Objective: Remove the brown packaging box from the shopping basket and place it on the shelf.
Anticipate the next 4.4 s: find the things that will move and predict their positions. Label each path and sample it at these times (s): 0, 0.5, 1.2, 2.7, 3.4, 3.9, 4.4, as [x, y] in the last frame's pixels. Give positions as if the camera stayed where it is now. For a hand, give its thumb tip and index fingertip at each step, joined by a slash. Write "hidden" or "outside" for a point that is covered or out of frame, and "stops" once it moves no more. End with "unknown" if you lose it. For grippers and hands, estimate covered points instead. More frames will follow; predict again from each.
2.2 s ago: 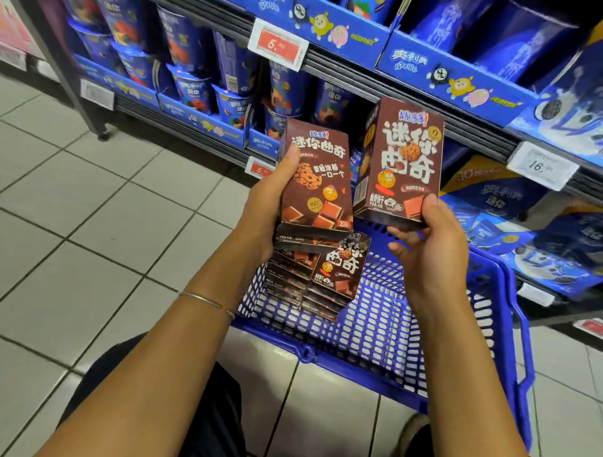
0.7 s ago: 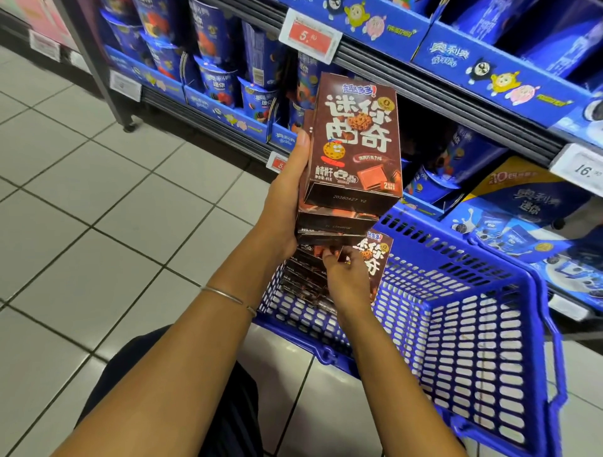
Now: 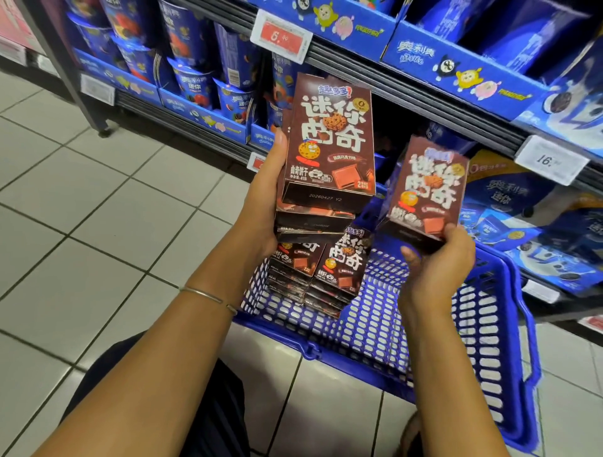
brown mini cookie box: [309, 234] [317, 241] [374, 255] hidden hidden hidden hidden
brown mini cookie box: [313, 219] [321, 227] [374, 242] hidden hidden hidden hidden
brown mini cookie box: [332, 139] [330, 156] [367, 184] hidden hidden hidden hidden
brown mini cookie box: [426, 191] [397, 134] [511, 114] hidden hidden hidden hidden
left hand: [280, 136]/[330, 149] [309, 144]/[332, 161] [383, 153]/[368, 176] unknown
right hand: [442, 231]/[441, 221] [435, 174]/[420, 165] [487, 162]/[461, 170] unknown

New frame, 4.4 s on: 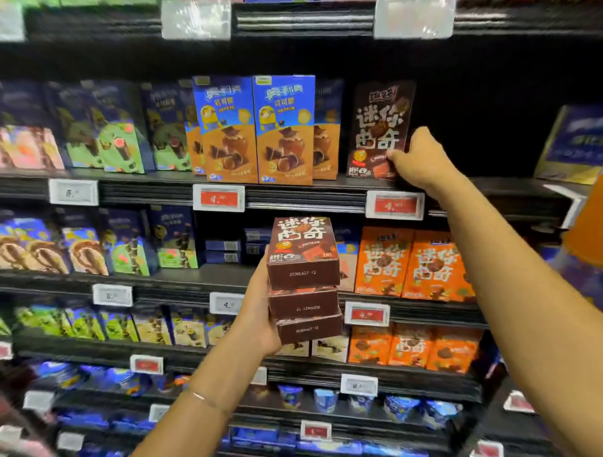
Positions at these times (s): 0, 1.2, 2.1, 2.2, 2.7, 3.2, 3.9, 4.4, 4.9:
brown mini cookie box: [309, 328] [309, 336] [293, 353] [298, 351] [310, 339] [323, 333] [324, 325] [327, 330] [331, 331]
brown mini cookie box: [304, 303] [303, 311] [262, 291] [263, 291] [308, 278] [322, 271] [323, 265] [327, 269] [329, 270]
brown mini cookie box: [303, 250] [301, 251] [305, 278] [308, 275] [437, 110] [415, 131] [413, 128] [411, 128] [441, 117]
brown mini cookie box: [381, 130] [363, 126] stops
left hand: [281, 245]/[316, 267] [276, 254]/[305, 276] [267, 274]/[286, 278] [271, 273]/[289, 273] [279, 258]/[301, 261] [291, 251]/[315, 254] [291, 246]/[314, 248] [296, 248]/[318, 251] [304, 253]/[324, 257]
right hand: [388, 149]/[405, 139] [372, 146]/[382, 143] [324, 276]/[320, 284] [326, 270]/[321, 271] [453, 128]/[454, 108] [435, 134]/[444, 128] [433, 145]/[436, 138] [427, 143]/[431, 134] [402, 173]/[403, 159]

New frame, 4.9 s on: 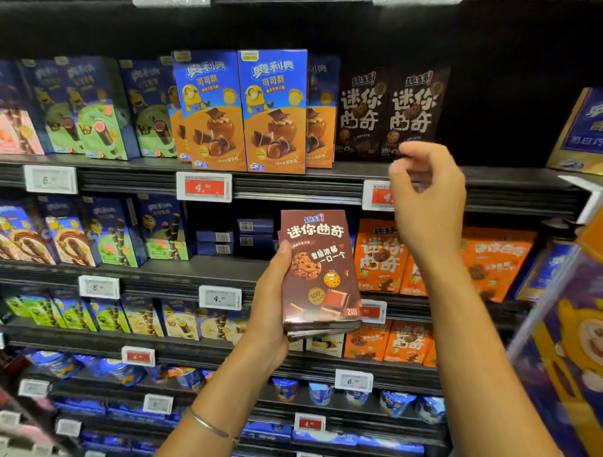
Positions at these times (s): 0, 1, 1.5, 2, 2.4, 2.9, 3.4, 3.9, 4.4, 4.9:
brown mini cookie box: [320, 333] [350, 217] [388, 155] [378, 160] [368, 159] [401, 117] [380, 118] [362, 115] [362, 116] [362, 141]
brown mini cookie box: [319, 268] [445, 152] [478, 116] [469, 116] [488, 107] stops
left hand: [293, 249]/[316, 253] [336, 185]/[333, 184] [371, 122]/[365, 128] [358, 129]/[358, 138] [345, 129]/[347, 136] [378, 91]/[344, 81] [363, 113]/[351, 46] [340, 109]/[331, 54] [338, 110]/[332, 55] [397, 127]/[409, 37]
right hand: [403, 162]/[404, 147] [464, 128]/[439, 146] [500, 116]/[501, 120] [480, 116]/[491, 111] [494, 89]/[494, 86] [418, 108]/[418, 101] [397, 110]/[411, 114] [381, 117]/[385, 126] [380, 116]/[387, 121] [462, 111]/[525, 92]

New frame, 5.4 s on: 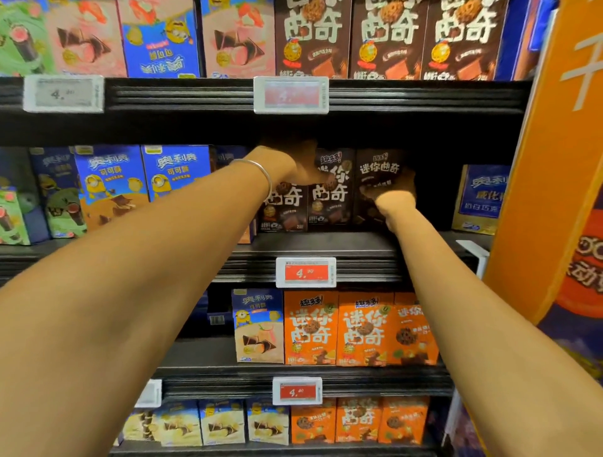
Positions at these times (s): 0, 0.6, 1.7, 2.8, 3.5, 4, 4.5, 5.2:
left hand: [331, 175]/[313, 145] [335, 168]/[314, 138] outside outside outside outside outside outside
right hand: [363, 187]/[393, 174] [366, 172]/[418, 165] outside outside outside outside outside outside

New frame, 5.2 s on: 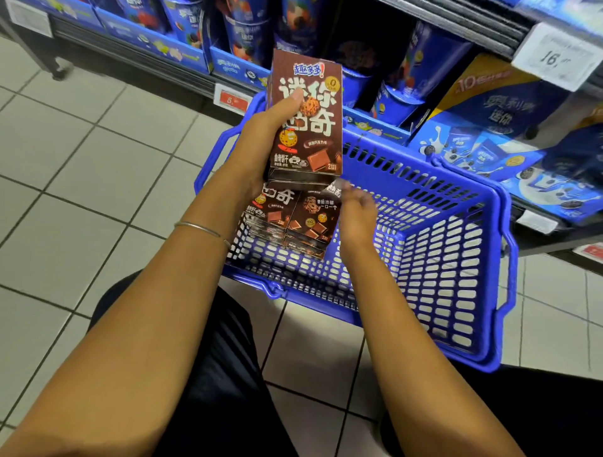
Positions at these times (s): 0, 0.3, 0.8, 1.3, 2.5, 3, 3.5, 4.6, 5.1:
brown mini cookie box: [300, 184] [302, 192] [269, 119] [270, 118] [278, 195] [298, 195] [318, 195] hidden hidden
brown mini cookie box: [306, 118] [313, 127] [308, 136] [292, 137] [280, 184] [300, 186] [320, 188] hidden hidden
brown mini cookie box: [316, 215] [311, 214] [360, 176] [310, 130] [254, 109] [314, 94] [379, 78] hidden hidden
brown mini cookie box: [273, 203] [273, 203] [273, 203] [273, 203] [273, 208] [315, 164] [428, 47] hidden hidden
left hand: [303, 102]/[318, 116] [313, 108]/[324, 127] [311, 112]/[287, 122] [299, 88]/[295, 114] [234, 100]/[272, 114] unknown
right hand: [348, 180]/[339, 192] [311, 212]/[314, 224] [369, 189]/[372, 192] [350, 140]/[346, 147] [295, 198]/[307, 194] unknown

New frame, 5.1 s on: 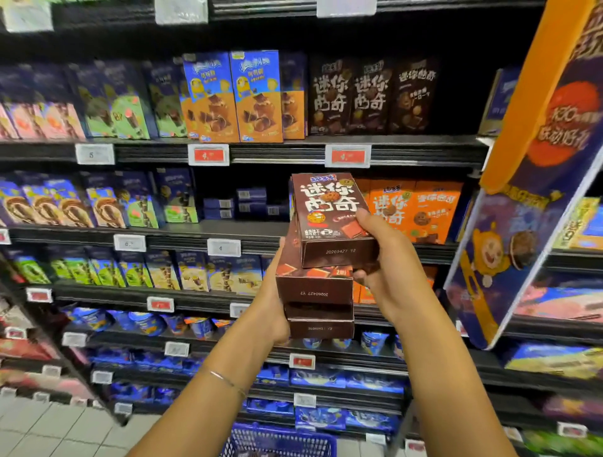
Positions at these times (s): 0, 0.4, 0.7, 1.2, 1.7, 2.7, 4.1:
brown mini cookie box: [320, 328] [322, 300] [305, 277] [314, 261] [324, 258] [326, 258] [326, 268]
brown mini cookie box: [318, 312] [321, 285] [305, 264] [312, 248] [322, 245] [324, 245] [326, 258]
brown mini cookie box: [313, 278] [317, 248] [303, 228] [310, 203] [319, 203] [323, 203] [322, 210]
brown mini cookie box: [333, 215] [341, 179] [321, 159] [354, 106] [387, 93] [374, 94] [370, 90]
left hand: [296, 238]/[337, 270] [304, 222]/[330, 246] [289, 206]/[316, 228] [290, 195]/[317, 218] [304, 196]/[328, 219] [309, 201]/[329, 219] [295, 204]/[322, 216]
right hand: [354, 213]/[340, 220] [361, 189]/[351, 191] [344, 174]/[338, 168] [365, 132]/[367, 115] [395, 119]/[409, 104] [380, 117]/[392, 113] [333, 193]/[339, 195]

